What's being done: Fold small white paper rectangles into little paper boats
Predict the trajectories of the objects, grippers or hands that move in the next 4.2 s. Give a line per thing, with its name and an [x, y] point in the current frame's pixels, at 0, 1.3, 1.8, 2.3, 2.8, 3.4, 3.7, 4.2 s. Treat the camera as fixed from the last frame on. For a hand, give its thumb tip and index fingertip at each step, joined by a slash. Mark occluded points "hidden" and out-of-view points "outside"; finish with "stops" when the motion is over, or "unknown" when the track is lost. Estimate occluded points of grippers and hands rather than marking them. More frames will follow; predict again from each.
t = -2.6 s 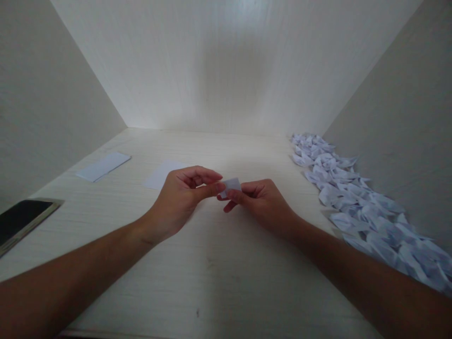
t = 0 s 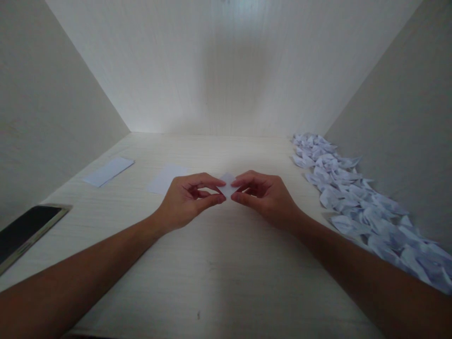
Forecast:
left hand: [226, 198]/[226, 185] [224, 196]/[223, 183] [223, 196]/[224, 192] [224, 193]/[223, 190] [225, 195]/[223, 193] [227, 191]/[217, 186] stops

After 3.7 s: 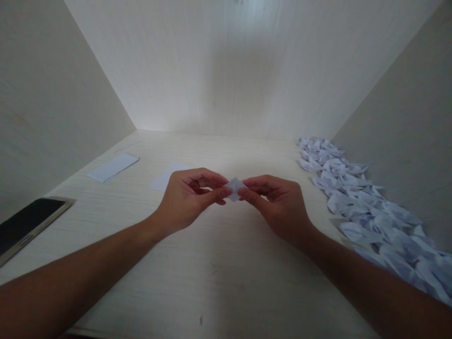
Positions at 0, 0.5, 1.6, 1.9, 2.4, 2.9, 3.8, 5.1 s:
left hand: [236, 191]/[228, 184] [234, 189]/[233, 180] [233, 194]/[233, 194] [236, 196]/[232, 192] [239, 194]/[233, 182] [235, 194]/[219, 189] [234, 198]/[238, 185] [233, 188]/[231, 184]
right hand: [237, 191]/[238, 185] [239, 189]/[240, 186] [242, 187]/[244, 194] [240, 187]/[244, 192] [238, 189]/[248, 185] [236, 189]/[247, 191] [237, 194]/[234, 188] [240, 185]/[237, 196]

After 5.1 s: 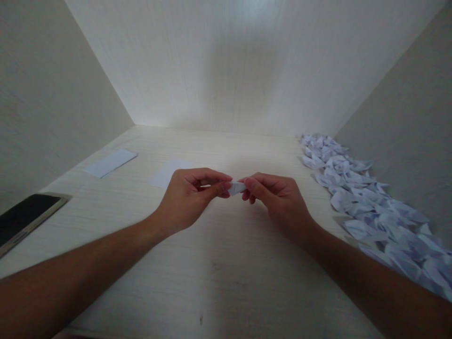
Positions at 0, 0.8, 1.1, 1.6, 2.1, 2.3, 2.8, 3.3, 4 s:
small folded white paper: [237, 187] [233, 193] [234, 198] [235, 197] [237, 192] [237, 188] [237, 183] [234, 186] [234, 187]
left hand: [234, 184]/[233, 180] [235, 187]/[233, 183] [237, 192]/[234, 193] [237, 193]/[236, 196] [236, 186]/[233, 184] [234, 186]/[235, 181] [233, 181]/[237, 178] [232, 182]/[236, 175] [230, 187]/[232, 178]
right hand: [242, 181]/[239, 192] [238, 188]/[236, 195] [238, 192]/[236, 199] [240, 193]/[240, 203] [236, 196]/[233, 186] [240, 190]/[238, 184] [240, 185]/[239, 182] [238, 184]/[236, 181] [237, 188]/[238, 182]

